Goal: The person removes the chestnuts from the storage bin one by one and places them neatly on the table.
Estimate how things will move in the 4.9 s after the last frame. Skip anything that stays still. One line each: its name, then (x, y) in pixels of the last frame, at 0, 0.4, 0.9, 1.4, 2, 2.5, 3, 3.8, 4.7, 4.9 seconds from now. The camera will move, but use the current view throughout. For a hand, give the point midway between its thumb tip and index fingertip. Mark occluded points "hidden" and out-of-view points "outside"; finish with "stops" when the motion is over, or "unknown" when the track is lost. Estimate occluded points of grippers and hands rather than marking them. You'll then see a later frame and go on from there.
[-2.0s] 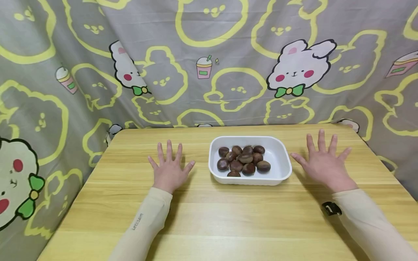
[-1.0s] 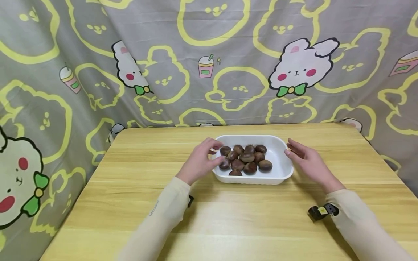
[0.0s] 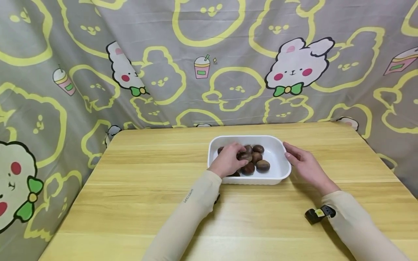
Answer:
brown chestnut: (246, 157) (246, 156) (245, 156) (212, 143) (190, 148) (190, 152) stops
left hand: (248, 157) (248, 157) (246, 156) (212, 144) (188, 148) (189, 153) (188, 153) (227, 160) (225, 163) (226, 164)

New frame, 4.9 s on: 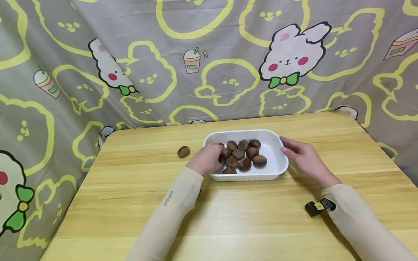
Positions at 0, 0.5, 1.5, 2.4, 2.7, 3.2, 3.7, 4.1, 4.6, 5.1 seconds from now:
brown chestnut: hidden (222, 158) (192, 146) (169, 154) (169, 156) stops
left hand: (222, 162) (227, 159) (194, 147) (170, 153) (169, 155) (171, 154) (172, 154) (171, 153) (197, 147) (227, 167)

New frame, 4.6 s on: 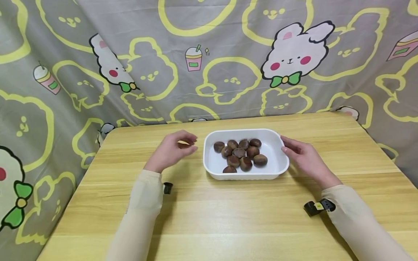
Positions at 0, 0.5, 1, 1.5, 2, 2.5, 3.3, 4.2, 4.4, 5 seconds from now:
brown chestnut: (230, 170) (230, 170) (232, 170) (232, 170) (232, 170) (232, 167) (204, 145) (158, 147) (153, 150) (157, 156)
left hand: (197, 145) (227, 165) (231, 170) (233, 171) (230, 170) (231, 166) (203, 145) (155, 146) (150, 150) (153, 155)

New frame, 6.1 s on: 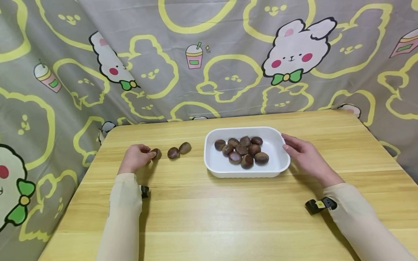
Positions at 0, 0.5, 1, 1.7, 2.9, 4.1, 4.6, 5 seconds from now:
brown chestnut: (235, 158) (235, 158) (235, 158) (236, 158) (236, 159) (227, 148) (186, 142) (166, 151)
left hand: (152, 152) (160, 137) (218, 143) (238, 155) (239, 159) (229, 148) (189, 143) (167, 151)

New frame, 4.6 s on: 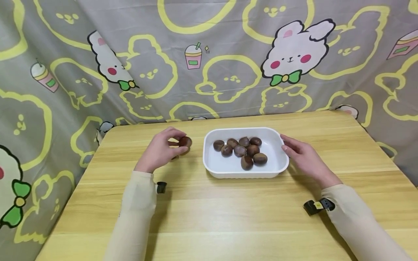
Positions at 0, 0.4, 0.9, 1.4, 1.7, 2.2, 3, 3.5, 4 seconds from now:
brown chestnut: (185, 142) (165, 151) (142, 153) (137, 155) (139, 157) stops
left hand: (188, 143) (166, 151) (141, 154) (137, 156) (139, 157) (140, 157) (138, 147) (168, 141) (207, 141)

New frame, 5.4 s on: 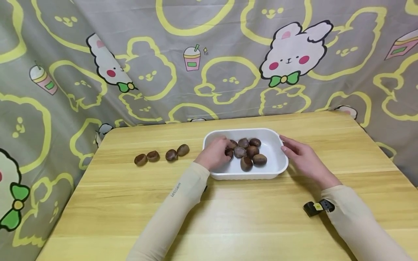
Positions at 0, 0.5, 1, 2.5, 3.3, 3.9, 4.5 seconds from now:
brown chestnut: (229, 153) (231, 155) (231, 157) (195, 153) (177, 166) stops
left hand: (233, 154) (234, 158) (235, 159) (198, 154) (180, 167) (181, 170) (180, 167)

